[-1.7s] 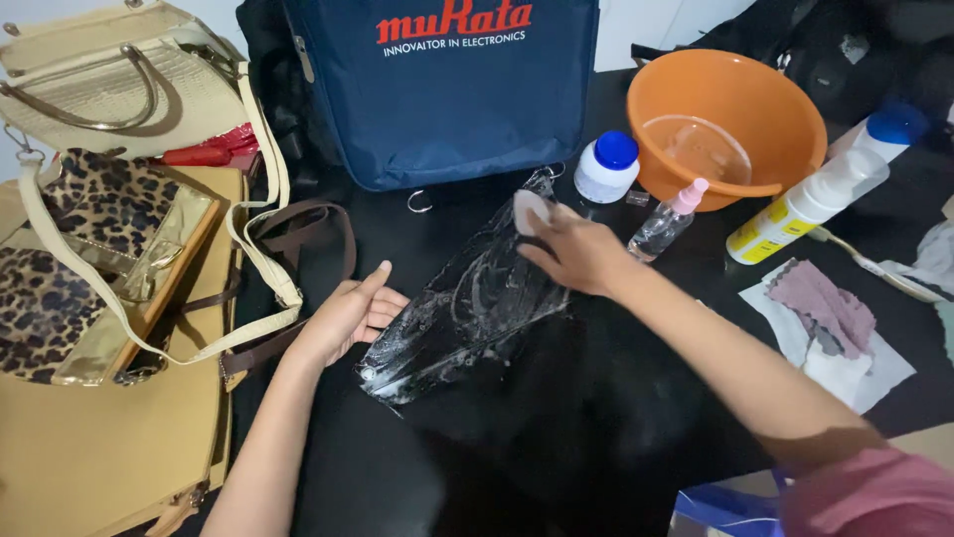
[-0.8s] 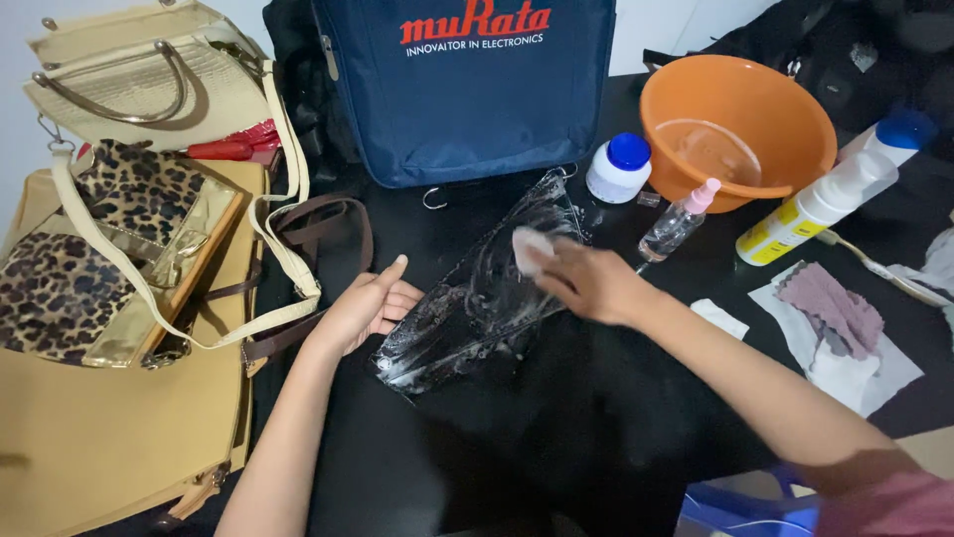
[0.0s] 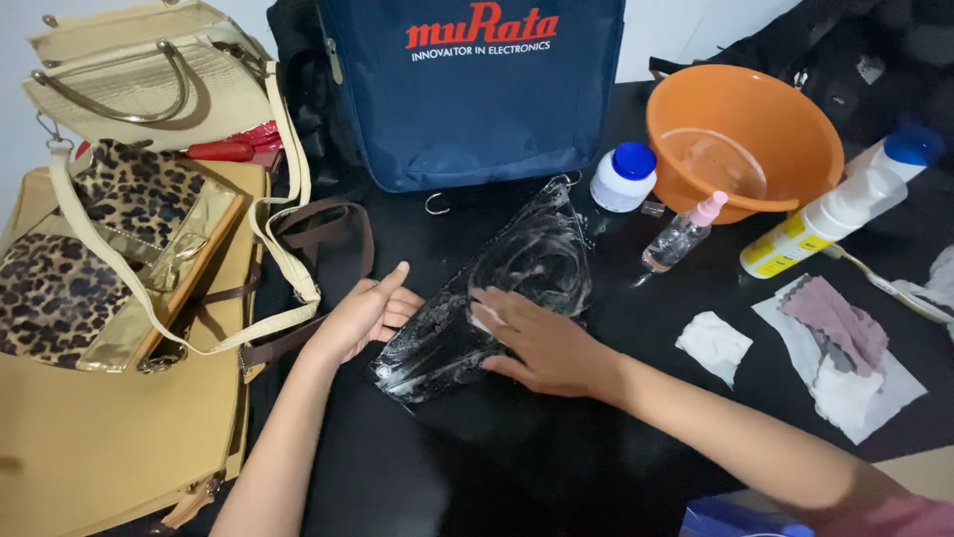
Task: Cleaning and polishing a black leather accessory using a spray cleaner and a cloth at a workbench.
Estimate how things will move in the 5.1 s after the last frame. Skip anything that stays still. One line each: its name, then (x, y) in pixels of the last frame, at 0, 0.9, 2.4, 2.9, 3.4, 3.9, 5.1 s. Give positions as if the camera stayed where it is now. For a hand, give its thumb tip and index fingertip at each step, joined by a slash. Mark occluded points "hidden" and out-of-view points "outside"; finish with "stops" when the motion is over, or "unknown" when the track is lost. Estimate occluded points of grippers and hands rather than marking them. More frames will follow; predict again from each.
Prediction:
thin wet white wipe: (483, 315) (435, 307) (478, 273) (478, 333) (490, 308) (484, 317) (512, 267)
black leather pouch: (492, 306) (505, 291) (483, 314) (496, 299) (496, 284) (498, 285) (480, 312)
right hand: (482, 367)/(470, 311) (431, 366)/(429, 310) (471, 305)/(476, 286) (498, 366)/(487, 345) (503, 345)/(484, 316) (498, 357)/(483, 332) (508, 312)/(519, 279)

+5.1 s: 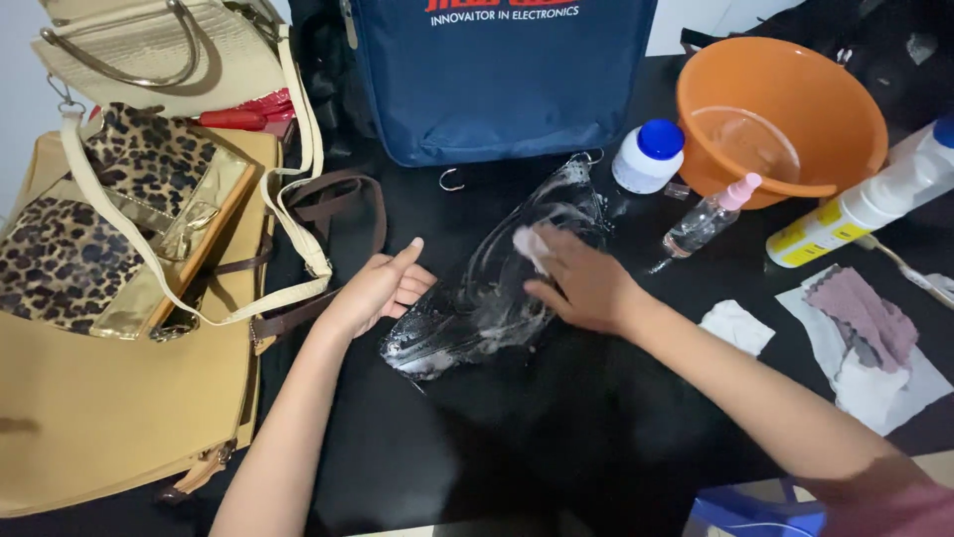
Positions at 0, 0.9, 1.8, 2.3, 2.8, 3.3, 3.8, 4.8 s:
thin wet white wipe: (529, 246) (533, 263) (548, 275) (574, 244) (573, 268) (577, 262) (771, 74) (714, 145)
right hand: (524, 292)/(535, 258) (523, 312)/(531, 269) (557, 299)/(551, 276) (580, 271)/(564, 239) (572, 248)/(559, 237) (597, 255)/(578, 244) (793, 61)/(795, 25) outside

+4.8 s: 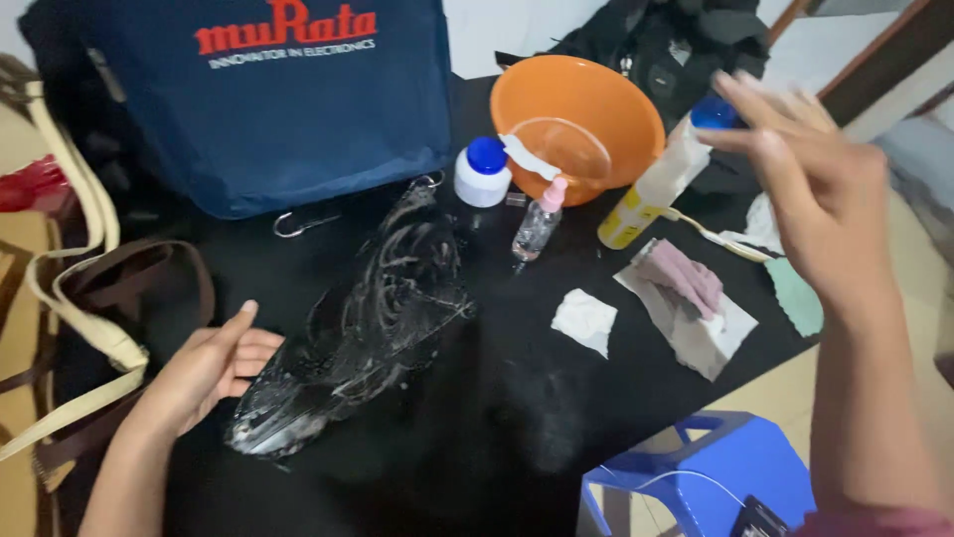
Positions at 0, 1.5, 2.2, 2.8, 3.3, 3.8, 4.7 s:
pink microfiber cloth: (681, 277) (189, 424) (228, 438) (263, 434) (293, 424) (356, 391) (452, 333)
black leather pouch: (370, 334) (382, 307) (374, 313) (379, 312) (373, 317) (371, 322) (389, 337)
left hand: (254, 304)/(285, 344) (224, 285)/(263, 330) (277, 321)/(291, 358) (279, 322)/(291, 355) (277, 323)/(288, 358) (291, 402)/(293, 373) (290, 402)/(292, 380)
right hand: (759, 132)/(704, 136) (249, 407)/(200, 437) (300, 416)/(225, 470) (326, 416)/(269, 469) (357, 406)/(303, 453) (410, 378)/(363, 419) (494, 319)/(452, 353)

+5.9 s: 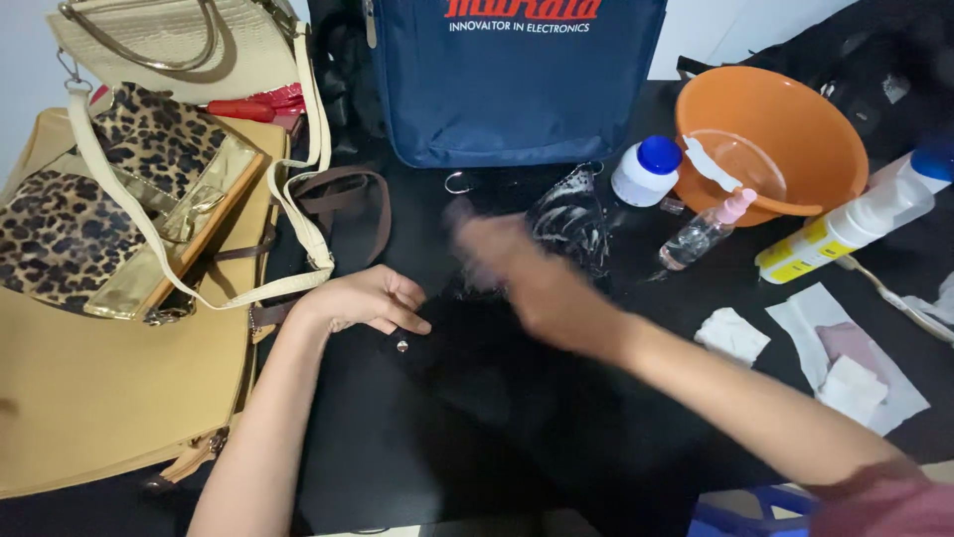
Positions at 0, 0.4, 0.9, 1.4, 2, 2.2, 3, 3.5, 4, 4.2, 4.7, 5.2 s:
pink microfiber cloth: (477, 242) (443, 306) (452, 296) (485, 273) (542, 219) (554, 206) (573, 191) (536, 236) (546, 301) (585, 242) (562, 229) (566, 245)
black leather pouch: (499, 310) (531, 290) (529, 290) (496, 327) (513, 305) (513, 306) (515, 306) (512, 308) (496, 318) (508, 308) stops
right hand: (504, 279)/(457, 242) (444, 354)/(413, 316) (463, 325)/(438, 292) (497, 300)/(473, 270) (529, 237)/(524, 231) (552, 228)/(569, 233) (565, 215)/(565, 209) (527, 263)/(508, 229) (558, 334)/(515, 314) (576, 272)/(579, 269) (551, 250)/(528, 219) (573, 272)/(535, 239)

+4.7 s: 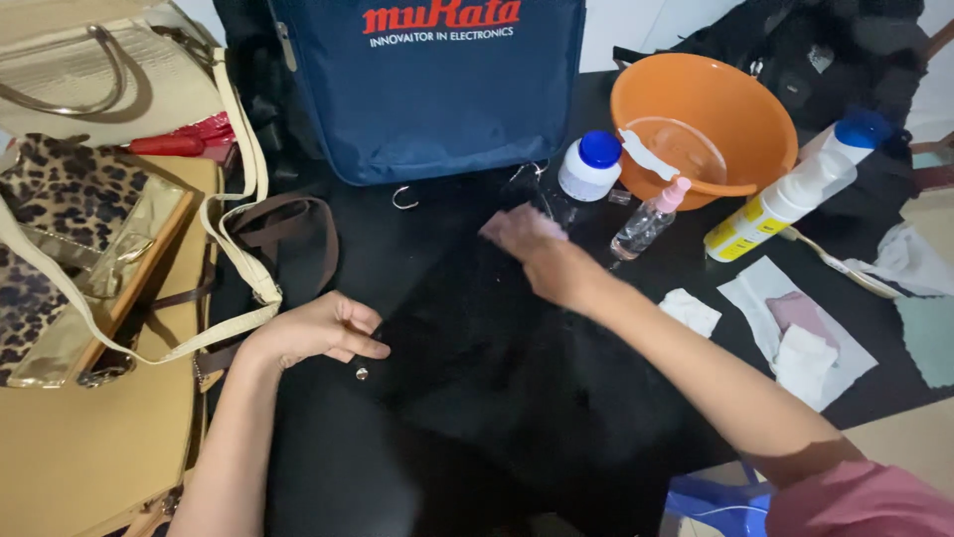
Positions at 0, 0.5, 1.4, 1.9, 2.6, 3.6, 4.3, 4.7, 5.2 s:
pink microfiber cloth: (517, 231) (518, 249) (550, 204) (463, 312) (483, 263) (441, 286) (913, 305) (830, 299) (861, 291)
black leather pouch: (471, 316) (471, 317) (475, 317) (484, 282) (473, 318) (488, 302) (503, 372) (496, 369) (499, 366)
left hand: (386, 356)/(381, 344) (383, 354)/(384, 340) (385, 356)/(378, 342) (383, 356)/(374, 344) (386, 351)/(380, 342) (365, 278)/(381, 334) (365, 410)/(355, 404) (358, 370)/(357, 379) (364, 371)/(363, 371)
right hand: (509, 253)/(482, 225) (528, 275)/(487, 247) (549, 231)/(535, 202) (477, 343)/(431, 320) (491, 287)/(456, 265) (427, 318)/(399, 284) outside/(921, 271) (843, 302)/(849, 279) (930, 271)/(904, 278)

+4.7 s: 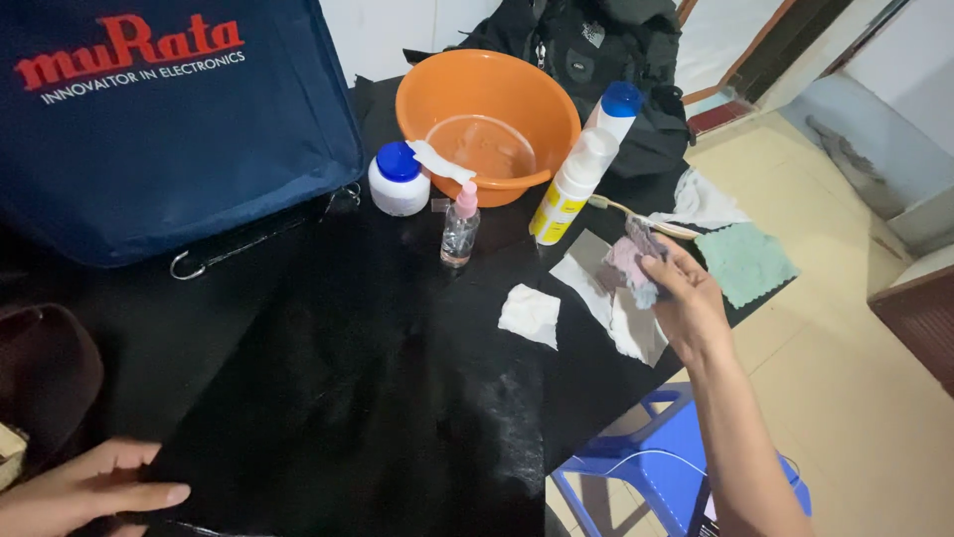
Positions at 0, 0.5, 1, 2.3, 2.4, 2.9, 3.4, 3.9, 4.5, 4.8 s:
pink microfiber cloth: (637, 260) (660, 244) (601, 264) (572, 294) stops
folded white tissue: (637, 324) (637, 324) hidden (330, 138) (283, 221) (167, 490) (211, 459) (291, 359) (265, 353) (240, 406)
black leather pouch: (365, 418) (365, 415) (376, 400) (321, 374) (310, 360) (301, 368) (306, 365) (309, 397) (285, 394) (313, 357)
left hand: (184, 488)/(187, 498) (186, 490)/(192, 486) (188, 483)/(170, 451) (204, 481)/(202, 451) (196, 469)/(191, 465) (134, 374)/(219, 429) (151, 383)/(207, 432) (163, 393)/(202, 431) (160, 395)/(202, 433) (170, 391)/(206, 430)
right hand: (645, 261)/(648, 237) (702, 214)/(689, 224) (594, 288)/(585, 266) (335, 88)/(338, 123) (293, 196)/(286, 199) (209, 505)/(131, 524) (258, 473)/(186, 490) (294, 338)/(286, 329) (283, 431)/(245, 384) (250, 487)/(205, 439)

